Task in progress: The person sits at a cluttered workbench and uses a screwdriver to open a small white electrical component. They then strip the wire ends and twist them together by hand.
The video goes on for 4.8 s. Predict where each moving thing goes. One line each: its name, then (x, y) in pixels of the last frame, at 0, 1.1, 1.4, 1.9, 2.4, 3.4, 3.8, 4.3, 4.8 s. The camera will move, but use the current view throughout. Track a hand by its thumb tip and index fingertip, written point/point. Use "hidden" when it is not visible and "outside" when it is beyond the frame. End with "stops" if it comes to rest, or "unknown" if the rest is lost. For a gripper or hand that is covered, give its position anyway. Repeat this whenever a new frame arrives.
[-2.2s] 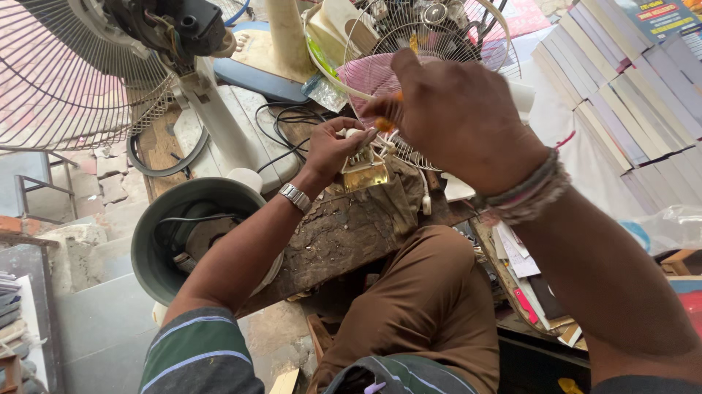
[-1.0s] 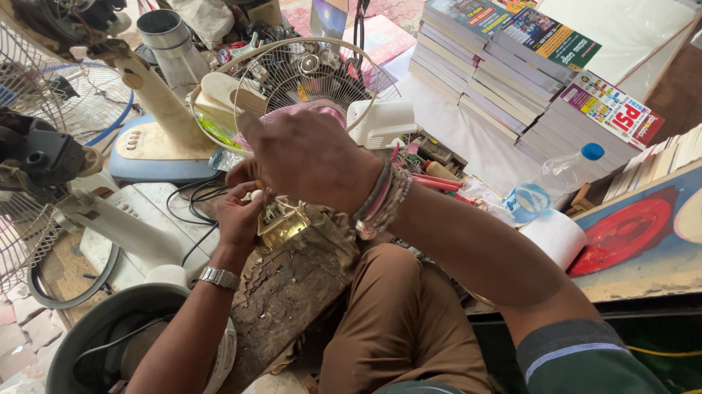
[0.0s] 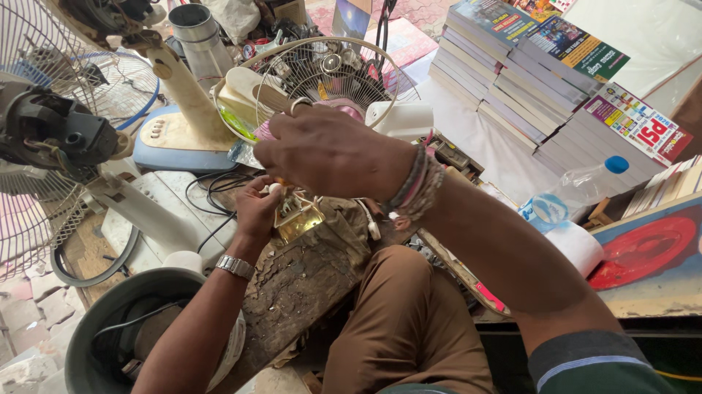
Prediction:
orange-handled screwdriver: (281, 181) (288, 169) (289, 166) (289, 168) (330, 162) (311, 191) (300, 208) (309, 175) (303, 186)
right hand: (263, 167)/(275, 158) (279, 161)/(279, 136) (276, 163)/(284, 139) (296, 164)/(286, 140) (342, 157)/(351, 116) (305, 207)/(328, 171) (311, 214)/(315, 199) (309, 189)/(292, 175) (298, 203)/(313, 175)

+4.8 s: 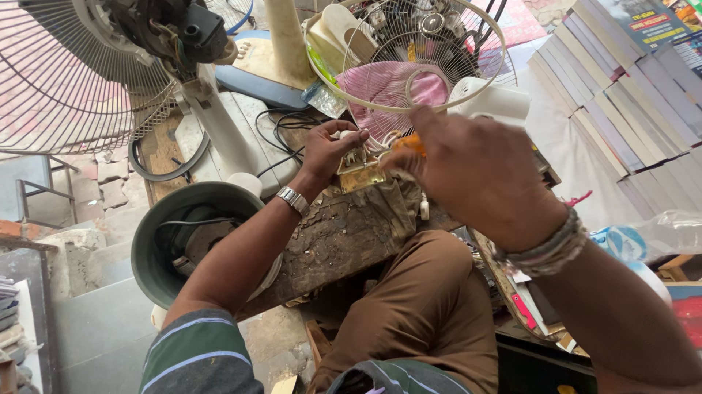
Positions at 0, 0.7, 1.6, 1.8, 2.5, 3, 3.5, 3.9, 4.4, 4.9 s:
orange-handled screwdriver: (401, 147) (404, 152) (399, 155) (406, 149) (416, 155) (447, 164) (384, 223) (339, 239) (338, 233) (338, 233)
white and yellow electric iron: (358, 170) (358, 169) (359, 171) (358, 170) (358, 169) (356, 164) (352, 157) (348, 158) (328, 154) (327, 156)
left hand: (364, 135)/(361, 133) (364, 135)/(360, 133) (364, 135)/(361, 134) (364, 135)/(361, 134) (364, 135)/(361, 132) (361, 130)/(357, 128) (358, 127)/(352, 123) (375, 152)/(365, 139) (369, 180)/(362, 160) (355, 195)/(357, 168)
right hand: (393, 163)/(413, 138) (403, 170)/(411, 134) (410, 162)/(412, 139) (409, 165)/(413, 126) (420, 173)/(412, 145) (467, 184)/(467, 171) (411, 225)/(411, 216) (363, 243)/(362, 229) (373, 204)/(380, 198) (374, 202)/(383, 196)

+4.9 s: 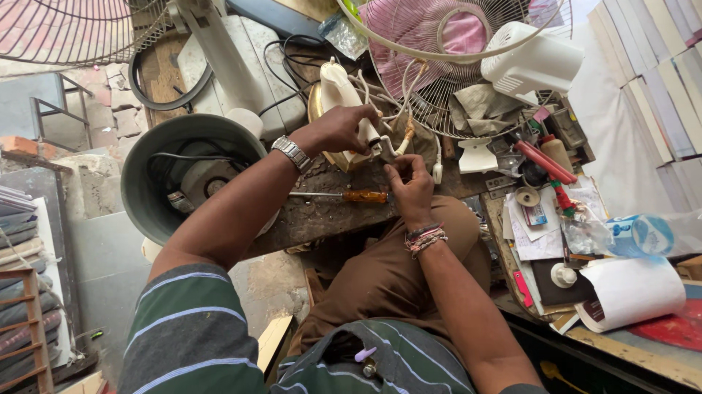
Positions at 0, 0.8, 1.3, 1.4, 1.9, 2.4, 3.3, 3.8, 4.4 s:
white and yellow electric iron: (341, 109) (340, 110) (341, 116) (341, 116) (340, 117) (338, 113) (336, 96) stops
left hand: (367, 156)/(373, 126) (356, 157)/(370, 127) (340, 171)/(371, 140) (340, 172)/(372, 139) (344, 152)/(370, 141) (354, 139)/(353, 143) (350, 122)/(353, 125) (367, 163)/(359, 163) (376, 152)/(381, 150)
right hand: (386, 165)/(397, 160) (388, 168)/(385, 165) (380, 184)/(382, 175) (378, 182)/(381, 168) (366, 178)/(367, 173) (371, 186)/(375, 179) (391, 180)/(390, 175) (397, 172)/(395, 164) (396, 169)/(396, 162)

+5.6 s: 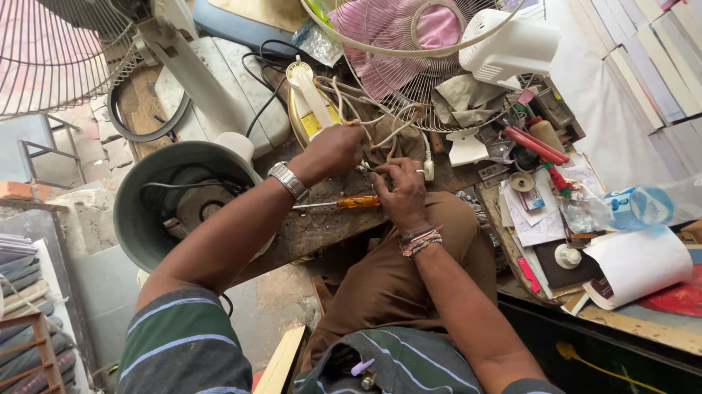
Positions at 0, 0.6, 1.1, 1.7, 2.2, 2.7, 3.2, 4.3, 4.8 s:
white power cord with plug: (393, 132) (390, 144) (389, 144) (386, 146) (387, 147) (387, 146) (387, 145) (396, 152) (396, 158)
left hand: (356, 149)/(361, 143) (361, 150)/(361, 150) (369, 151)/(370, 149) (349, 157)/(349, 160) (365, 156)/(371, 147) (367, 153)/(372, 147) (369, 155)/(375, 149) (373, 167)/(371, 160) (371, 165)/(374, 157)
right hand: (373, 176)/(380, 171) (372, 173)/(379, 170) (372, 172)/(378, 170) (383, 165)/(383, 164) (380, 169)/(382, 164) (383, 166)/(384, 164) (382, 165)/(385, 164) (373, 174)/(380, 161) (375, 176)/(376, 172)

